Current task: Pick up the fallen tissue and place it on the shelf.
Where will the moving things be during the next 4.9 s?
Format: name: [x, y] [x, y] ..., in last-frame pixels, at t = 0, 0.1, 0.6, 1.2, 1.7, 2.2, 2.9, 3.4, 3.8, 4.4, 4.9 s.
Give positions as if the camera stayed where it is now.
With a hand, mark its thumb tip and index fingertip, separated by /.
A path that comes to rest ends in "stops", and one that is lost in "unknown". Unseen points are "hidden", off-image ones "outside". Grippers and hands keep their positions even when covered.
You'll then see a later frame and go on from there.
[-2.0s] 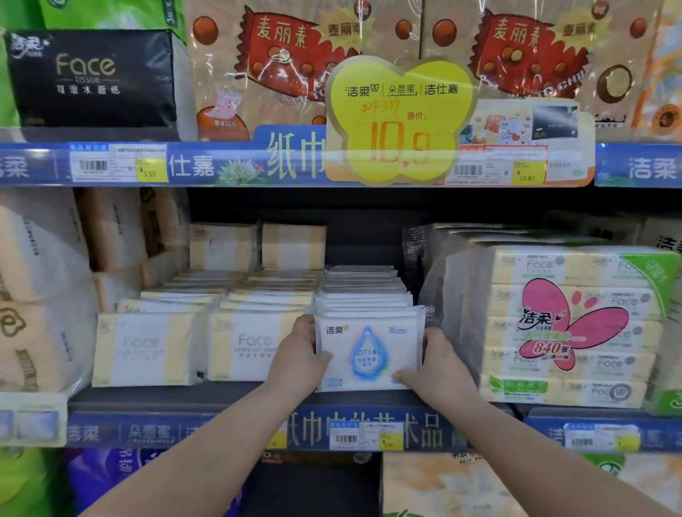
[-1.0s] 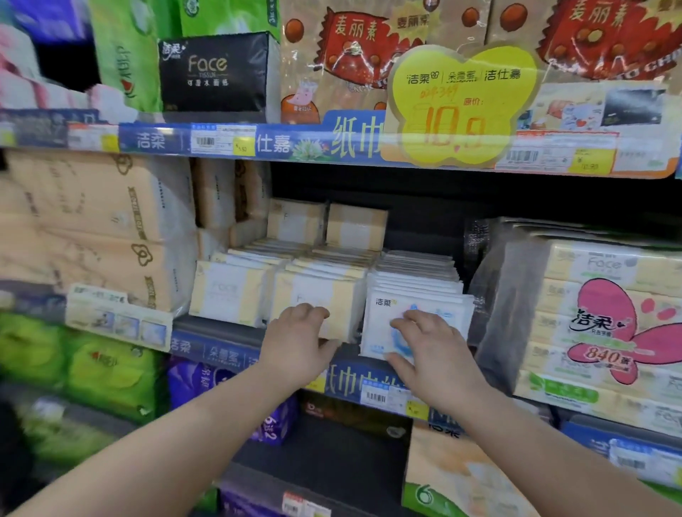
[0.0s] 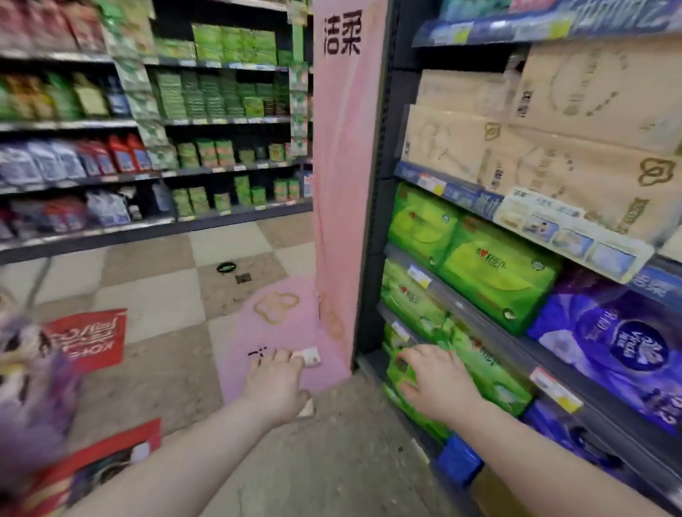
yellow and white Face tissue pack: [306, 408] [306, 408] [306, 408] [306, 408] [306, 408] [306, 408] [298, 411] [302, 417] [293, 395] [268, 332] [272, 287]
white-backed Face tissue pack: [308, 357] [308, 357] [308, 357] [308, 357] [308, 357] [308, 357] [304, 358] [305, 361] [305, 354] [293, 304] [303, 262]
left hand: [311, 387]/[304, 357] [274, 390]/[266, 364] [212, 372]/[204, 355] [245, 319]/[239, 314] [248, 325]/[246, 326] [270, 362]/[266, 363] [287, 401]/[276, 404] [287, 406]/[282, 410] [282, 386]/[280, 388] [256, 323]/[255, 324] [261, 276]/[261, 274]
right hand: [395, 376]/[392, 346] [360, 382]/[356, 353] [296, 349]/[294, 335] [299, 301]/[299, 296] [295, 303]/[296, 303] [302, 332]/[303, 331] [311, 360]/[317, 355] [308, 361]/[316, 359] [310, 354]/[315, 351] [296, 304]/[302, 303] [305, 266]/[313, 265]

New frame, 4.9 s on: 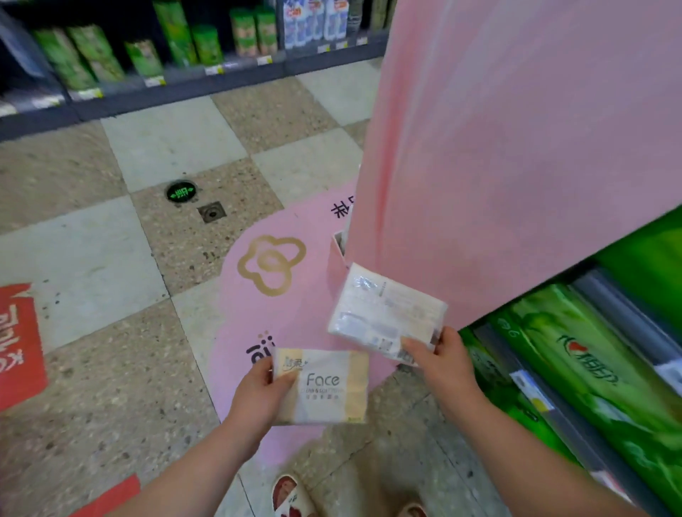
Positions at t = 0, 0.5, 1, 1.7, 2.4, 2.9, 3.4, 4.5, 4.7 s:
yellow and white Face tissue pack: [321, 386] outside hidden hidden hidden hidden hidden hidden hidden
white-backed Face tissue pack: [387, 314] outside hidden hidden hidden hidden hidden hidden hidden
left hand: [292, 370]/[292, 364] [478, 492]/[476, 485] unknown
right hand: [401, 339]/[418, 330] outside unknown

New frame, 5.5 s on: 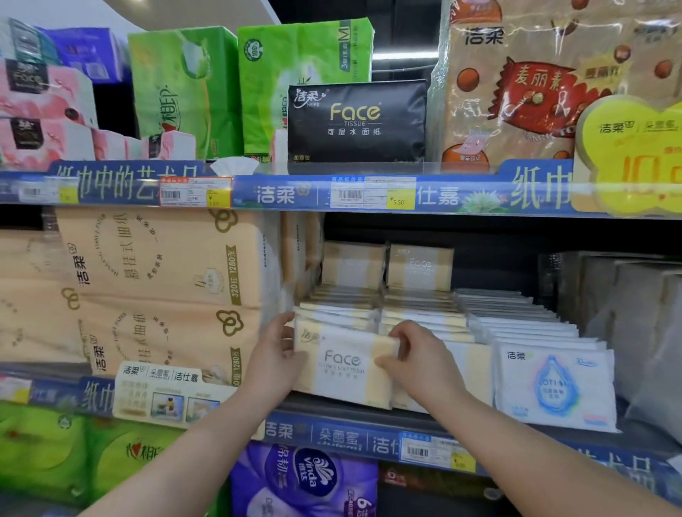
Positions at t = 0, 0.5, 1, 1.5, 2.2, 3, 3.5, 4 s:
white-backed Face tissue pack: [343, 364] [325, 370] [324, 362] [318, 364] stops
left hand: [304, 350]/[298, 309] [315, 368]/[308, 317] [307, 370]/[310, 312] [352, 374]/[342, 308] [352, 373]/[347, 309] [400, 398]/[384, 335] [413, 386]/[417, 321] [418, 382]/[421, 312]
right hand: [380, 352]/[387, 331] [348, 370]/[359, 329] [347, 381]/[349, 314] [430, 395]/[424, 314] [435, 394]/[428, 315] [493, 391]/[498, 313] [534, 405]/[523, 327] [534, 401]/[521, 325]

